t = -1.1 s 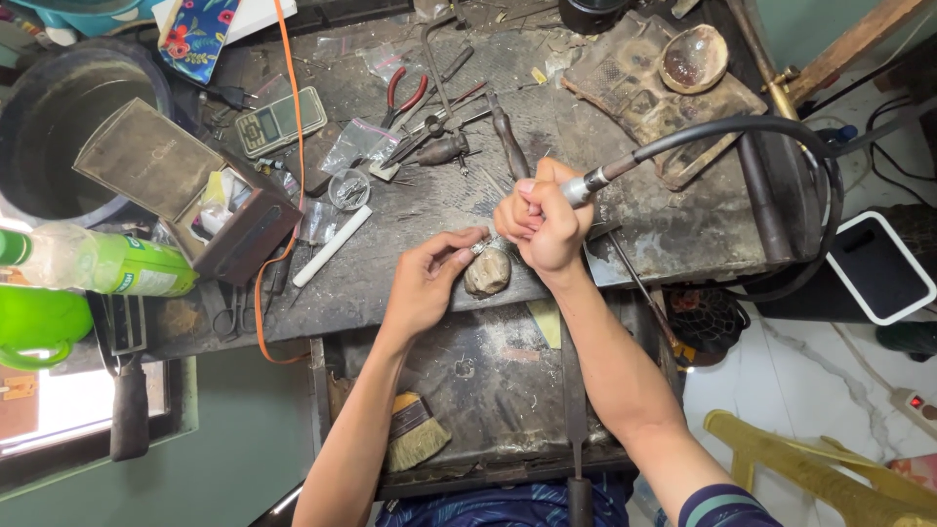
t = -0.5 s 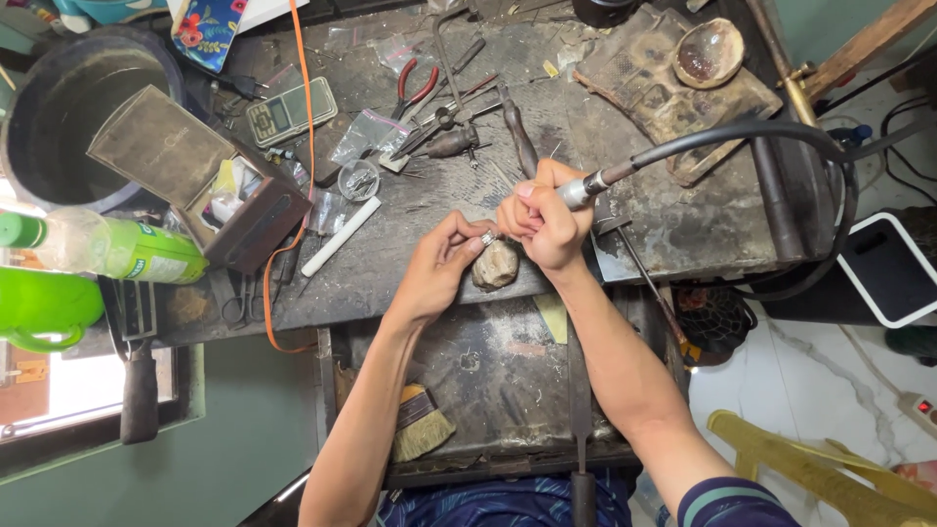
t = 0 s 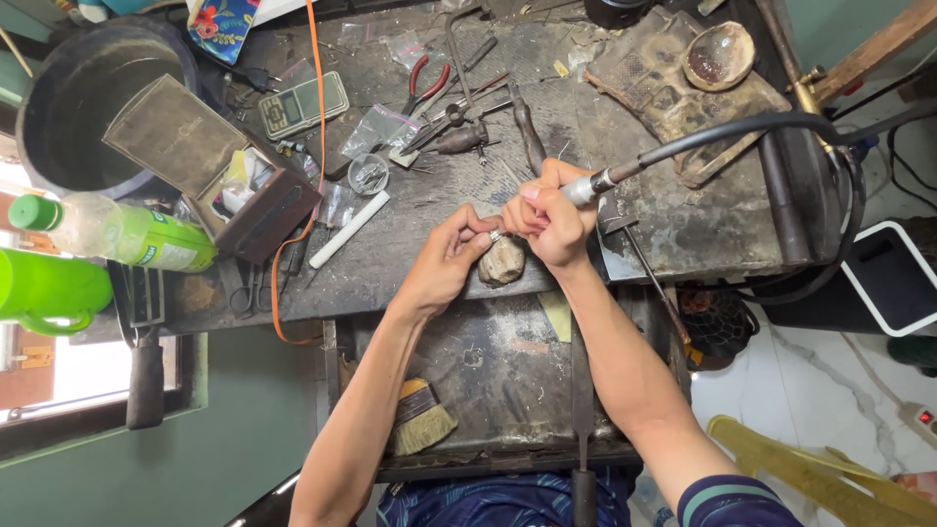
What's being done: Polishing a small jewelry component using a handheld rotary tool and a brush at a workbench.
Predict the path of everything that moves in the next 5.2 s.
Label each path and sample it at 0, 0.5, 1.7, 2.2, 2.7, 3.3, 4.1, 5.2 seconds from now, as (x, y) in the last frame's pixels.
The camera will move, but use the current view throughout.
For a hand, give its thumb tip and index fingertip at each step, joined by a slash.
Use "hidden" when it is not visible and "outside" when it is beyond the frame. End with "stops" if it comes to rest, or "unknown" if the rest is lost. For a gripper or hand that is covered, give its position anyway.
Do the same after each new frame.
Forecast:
flex-shaft rotary tool handpiece: (581, 190) (581, 190) (595, 188) (584, 189) (585, 189) (610, 186) (629, 184) (628, 181)
small silver jewelry piece: (495, 236) (495, 237) (496, 236) (496, 238) (495, 237) (496, 237) (468, 274) hidden
left hand: (488, 235)/(488, 232) (491, 236)/(489, 233) (492, 237)/(492, 233) (490, 237)/(488, 235) (491, 236)/(489, 233) (487, 238)/(491, 233) (470, 280)/(474, 269) (516, 308)/(495, 309)
right hand: (523, 190)/(549, 213) (524, 190)/(547, 211) (537, 184)/(559, 208) (528, 190)/(552, 211) (527, 190)/(550, 211) (556, 182)/(575, 205) (577, 177)/(591, 197) (575, 172)/(589, 192)

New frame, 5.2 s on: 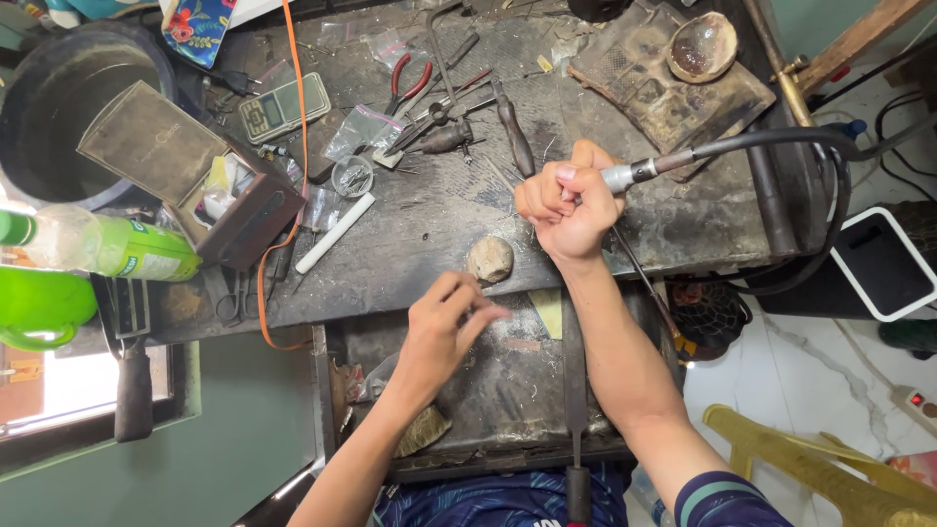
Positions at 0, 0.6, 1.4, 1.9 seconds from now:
left hand: (507, 309)/(485, 311) (455, 327)/(479, 247) (479, 360)/(510, 317) (479, 343)/(525, 296)

